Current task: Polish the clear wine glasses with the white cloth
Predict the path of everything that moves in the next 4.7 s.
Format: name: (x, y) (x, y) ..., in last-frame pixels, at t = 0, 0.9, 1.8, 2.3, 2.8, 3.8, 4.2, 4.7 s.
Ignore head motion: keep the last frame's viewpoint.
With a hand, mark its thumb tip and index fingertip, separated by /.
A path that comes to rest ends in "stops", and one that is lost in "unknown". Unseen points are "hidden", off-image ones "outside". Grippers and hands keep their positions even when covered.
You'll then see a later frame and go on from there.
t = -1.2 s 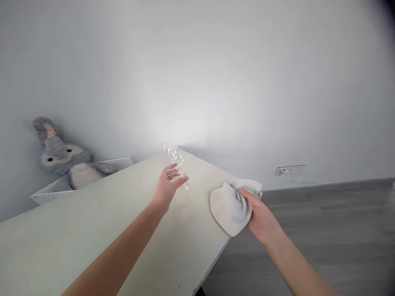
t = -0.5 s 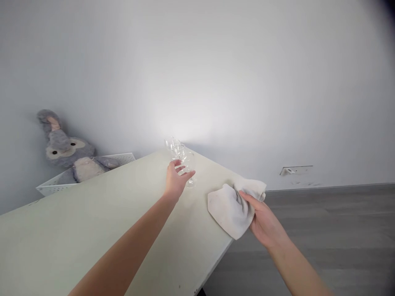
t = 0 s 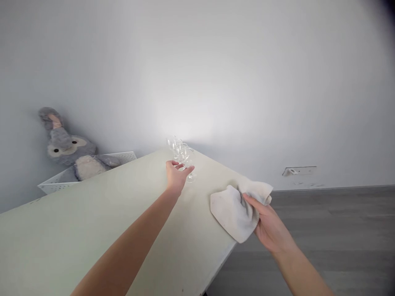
white cloth: (238, 210) (137, 235) (101, 256) (98, 258) (87, 257) (96, 249) (99, 251) (99, 254)
left hand: (194, 166)/(179, 165) (101, 247)/(111, 250) outside outside unknown
right hand: (242, 194)/(242, 184) (166, 187)/(166, 194) (115, 229)/(119, 220) (116, 228)/(119, 221) (118, 215)/(116, 220) (102, 251)/(98, 262) (100, 257)/(120, 252) (114, 282)/(111, 278)

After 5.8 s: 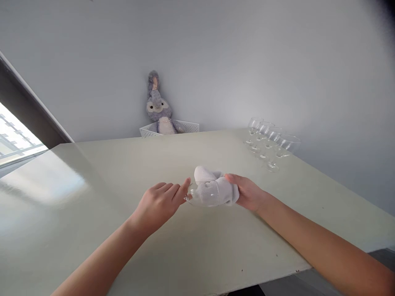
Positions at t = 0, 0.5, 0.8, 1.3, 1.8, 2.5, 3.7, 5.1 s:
white cloth: (216, 187) (213, 182) (209, 184) (209, 182) (201, 184) (194, 178) (207, 189) (181, 196)
clear wine glass: (205, 193) (197, 200) (197, 199) (191, 183) (190, 196) (186, 192) (177, 169) (159, 166)
left hand: (182, 192)/(191, 184) (187, 214)/(175, 218) (187, 207)/(180, 211) (180, 190)/(175, 191) (182, 204)/(170, 207) (177, 197)/(173, 201) (170, 179)/(167, 176) (152, 164)/(173, 164)
right hand: (224, 173)/(215, 186) (213, 238)/(196, 208) (213, 223)/(205, 213) (221, 168)/(205, 183) (198, 212)/(208, 210) (200, 211)/(186, 202) (218, 168)/(211, 170) (177, 187)/(181, 191)

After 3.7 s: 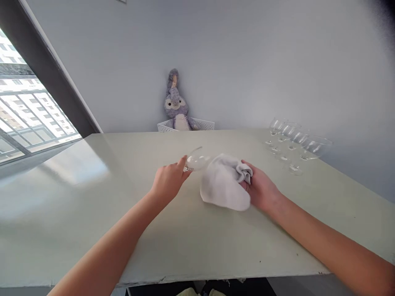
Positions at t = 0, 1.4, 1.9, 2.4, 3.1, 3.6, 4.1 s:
white cloth: (225, 183) (205, 183) (211, 179) (223, 200) (233, 229) hidden hidden
clear wine glass: (197, 161) (183, 156) (183, 156) (199, 176) (187, 160) (243, 160) (335, 172)
left hand: (191, 169)/(187, 167) (180, 152)/(196, 155) (180, 155)/(197, 153) (216, 191)/(213, 163) (197, 173)/(193, 144) (261, 169)/(251, 151) (368, 180)/(332, 163)
right hand: (238, 164)/(231, 165) (202, 175)/(204, 179) (214, 156)/(217, 179) (210, 165)/(206, 174) (202, 209)/(205, 207) unknown

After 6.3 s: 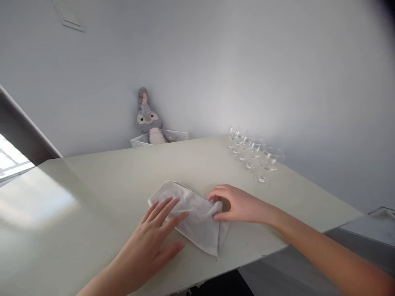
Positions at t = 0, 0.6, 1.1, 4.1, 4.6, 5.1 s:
white cloth: (191, 215) (190, 214) (214, 222) (175, 162) (72, 254) (176, 164)
left hand: (178, 241)/(188, 213) (171, 182)/(173, 174) (193, 193)/(199, 186) unknown
right hand: (217, 216)/(211, 204) (215, 200)/(213, 196) (235, 212)/(231, 215) (157, 160)/(160, 153) outside/(2, 270) (156, 161)/(159, 154)

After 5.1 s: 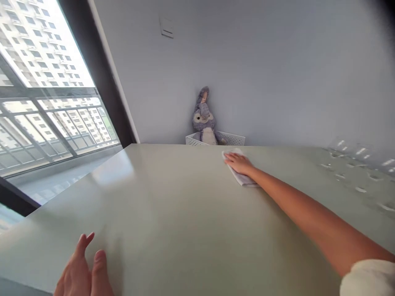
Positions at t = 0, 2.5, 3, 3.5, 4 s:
white cloth: (241, 169) (268, 267) (275, 258) stops
right hand: (224, 161)/(223, 155) outside/(237, 292) outside outside outside

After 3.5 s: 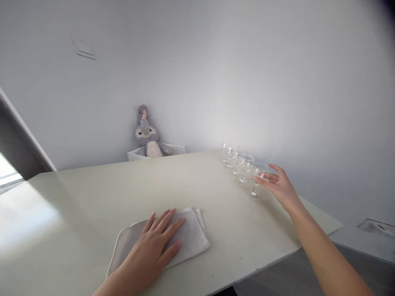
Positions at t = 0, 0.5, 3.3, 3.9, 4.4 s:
clear wine glass: (246, 168) (246, 168) (160, 172) (8, 212) outside
clear wine glass: (260, 178) (240, 177) outside outside outside
left hand: (175, 243)/(183, 219) (176, 234)/(178, 207) outside outside outside
right hand: (256, 177)/(269, 166) (235, 183)/(240, 168) (150, 180)/(157, 166) outside/(16, 197) outside/(3, 204)

